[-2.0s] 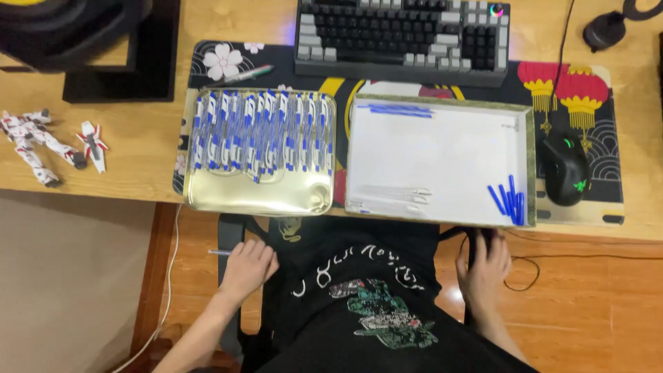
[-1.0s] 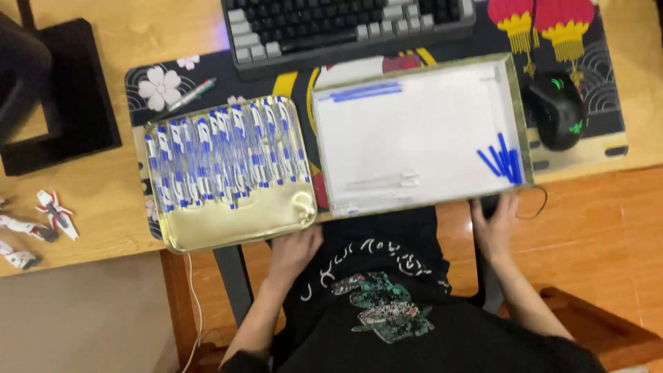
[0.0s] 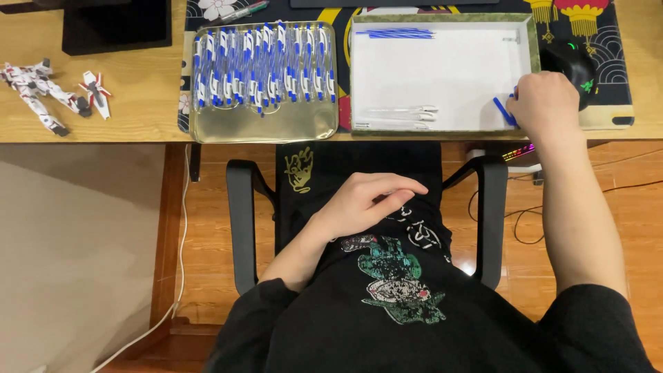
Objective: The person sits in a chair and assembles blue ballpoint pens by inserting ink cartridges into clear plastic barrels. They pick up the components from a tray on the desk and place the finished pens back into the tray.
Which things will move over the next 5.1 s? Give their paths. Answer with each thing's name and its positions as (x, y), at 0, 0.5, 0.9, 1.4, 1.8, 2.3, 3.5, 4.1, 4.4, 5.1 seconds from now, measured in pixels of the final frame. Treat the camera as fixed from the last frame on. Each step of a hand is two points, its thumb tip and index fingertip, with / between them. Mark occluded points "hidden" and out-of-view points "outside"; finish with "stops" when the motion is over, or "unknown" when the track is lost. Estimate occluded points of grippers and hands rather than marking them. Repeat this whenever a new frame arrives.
clear pen barrel with white clip: hidden (392, 189) (394, 190) (390, 192) (387, 190) (390, 189) (402, 177) (410, 173) (408, 176) (378, 159)
blue pen plunger: hidden hidden (446, 159) (425, 169) (421, 169) (417, 170) (423, 161) (425, 154) (424, 158) (395, 139)
blue pen plunger: (503, 111) (494, 121) (494, 141) stops
left hand: (408, 195)/(423, 190) (412, 182)/(427, 177) (414, 178)/(419, 172) (412, 179)/(418, 173) (407, 179)/(411, 170) (405, 175)/(410, 171) (408, 177)/(413, 163) (403, 173)/(410, 157) (405, 173)/(411, 158) (382, 161)/(379, 138)
right hand: (518, 101)/(525, 108) (497, 94)/(504, 97) (453, 151)/(457, 149) (435, 160)/(438, 159) (425, 166)/(427, 162) (425, 164)/(426, 158) (426, 160)/(425, 153) (429, 158)/(430, 152) (428, 166)/(428, 162) (455, 153)/(442, 149)

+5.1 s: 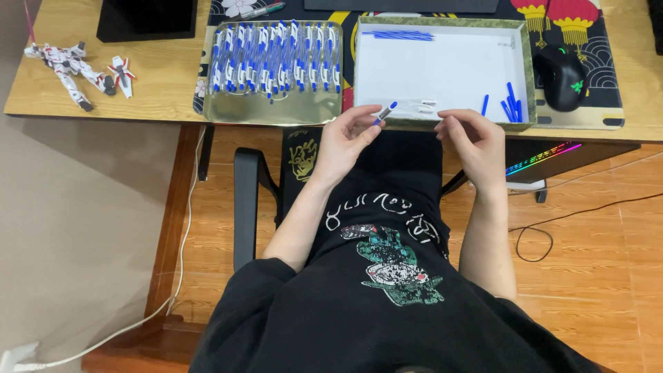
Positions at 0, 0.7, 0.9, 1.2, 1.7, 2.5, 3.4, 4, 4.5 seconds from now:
clear pen barrel with white clip: (377, 120) (306, 91) (297, 87) (288, 77) (302, 73) (315, 70) (315, 70) hidden hidden
blue pen plunger: (394, 105) (305, 48) (292, 52) hidden hidden hidden hidden hidden hidden
black computer mouse: (561, 78) (561, 78) (561, 78) (561, 78) (558, 72) (566, 47) (577, 59) (570, 65) (570, 65)
left hand: (380, 126)/(379, 105) (307, 79)/(312, 61) (299, 72)/(304, 61) (297, 69)/(296, 64) (311, 64)/(302, 72) (395, 142)/(398, 138) (402, 154)/(405, 150) stops
right hand: (449, 118)/(437, 115) (441, 121)/(430, 121) (441, 122)/(430, 121) (469, 112)/(461, 108) (551, 63)/(587, 38) (553, 49)/(571, 26) (562, 61)/(580, 41) (434, 51)/(432, 46) (420, 51)/(425, 53)

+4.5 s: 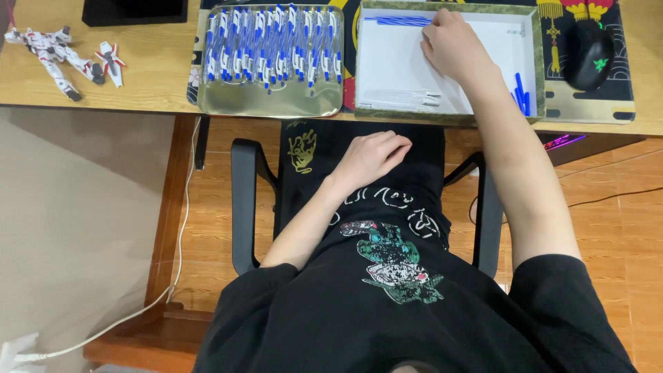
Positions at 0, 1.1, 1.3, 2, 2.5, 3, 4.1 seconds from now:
clear pen barrel with white clip: (411, 94) (411, 94) (411, 94) (398, 155) (415, 144) (412, 141) (397, 129)
left hand: (406, 148)/(406, 145) (404, 148)/(406, 145) (409, 153)/(410, 150) (396, 130)/(419, 157) (415, 148)/(427, 145) (410, 141)/(424, 142) (398, 136)/(399, 124)
right hand: (425, 36)/(431, 38) (418, 77)/(420, 80) (425, 94)/(428, 94) (427, 142)/(426, 137) unknown

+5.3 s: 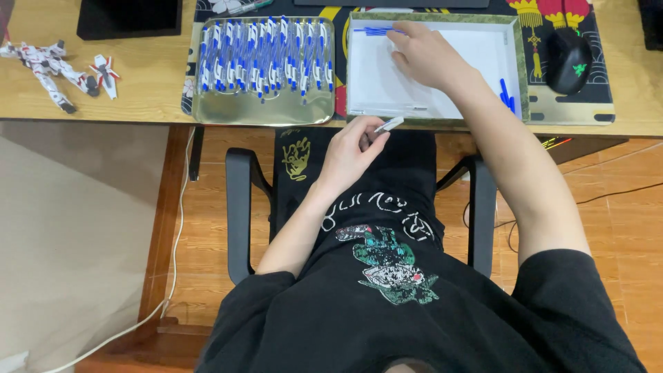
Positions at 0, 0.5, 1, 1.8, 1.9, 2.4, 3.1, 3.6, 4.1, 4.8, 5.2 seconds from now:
clear pen barrel with white clip: (381, 128) (381, 131) (381, 132) (375, 132) (374, 132) (372, 131) (372, 127) (377, 138) (376, 137) (368, 134) (372, 142)
thin blue ink cartridge: hidden (381, 29) (397, 57) (423, 61) (421, 70) (410, 83) (405, 91) hidden hidden hidden hidden
blue pen plunger: (473, 103) (473, 103) (473, 103) (473, 103) (473, 103) (473, 103) (473, 103) (473, 103) (465, 93) (454, 79) (442, 122)
left hand: (385, 137)/(383, 131) (384, 139)/(383, 130) (383, 141)/(383, 131) (383, 137)/(391, 120) (381, 135)/(390, 118) (379, 135)/(389, 113) (378, 133)/(385, 111) (385, 141)/(387, 132) (385, 139)/(386, 128) (379, 131)/(387, 121) (388, 137)/(393, 130)
right hand: (395, 51)/(388, 33) (402, 43)/(401, 39) (411, 53)/(416, 55) (423, 63)/(439, 24) (419, 72)/(438, 31) (407, 88)/(428, 51) (400, 96)/(415, 75) (483, 59)/(486, 68) (467, 91)/(463, 86) (461, 78)/(450, 74) (450, 113)/(452, 105)

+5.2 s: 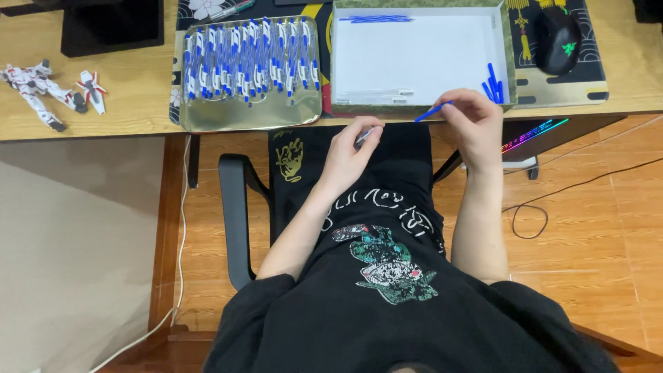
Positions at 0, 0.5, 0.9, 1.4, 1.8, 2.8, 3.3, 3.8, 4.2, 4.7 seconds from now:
blue pen plunger: (431, 112) (397, 123) (393, 124) (389, 122) (385, 126) (381, 133) (386, 130) (394, 123) stops
right hand: (440, 102)/(441, 94) (399, 117)/(398, 110) (397, 122)/(393, 115) (394, 120)/(393, 112) (391, 125)/(388, 117) (386, 135)/(377, 130) (388, 128)/(379, 124) (402, 120)/(385, 118) (403, 120)/(388, 116) (406, 120)/(391, 117)

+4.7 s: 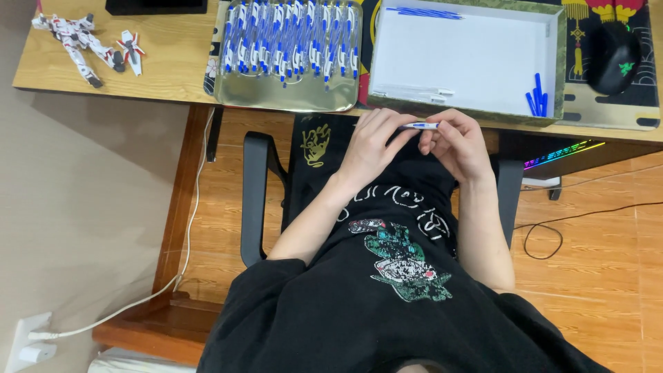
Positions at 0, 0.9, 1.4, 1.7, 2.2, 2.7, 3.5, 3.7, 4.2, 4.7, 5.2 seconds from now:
clear pen barrel with white clip: (409, 125) (411, 134) (390, 104) (322, 62) (318, 49) (329, 42) hidden hidden hidden hidden hidden
blue pen plunger: (437, 125) (423, 106) (415, 94) (396, 74) (372, 48) (352, 26) hidden hidden hidden hidden hidden
left hand: (415, 131)/(416, 119) (416, 136)/(416, 128) (390, 110)/(392, 100) (337, 65)/(322, 55) (325, 51)/(315, 44) (336, 46)/(320, 38) (329, 37)/(332, 29) (332, 39)/(335, 33) (349, 20)/(353, 13) (419, 113)/(415, 102) (422, 90)/(423, 84)
right hand: (445, 123)/(429, 118) (442, 128)/(427, 128) (460, 113)/(434, 109) (451, 115)/(432, 119) (445, 118)/(429, 122) (442, 117)/(427, 122) (443, 117)/(428, 122) (442, 117)/(427, 122) (475, 102)/(460, 107) (518, 54)/(523, 43) (516, 48)/(524, 47)

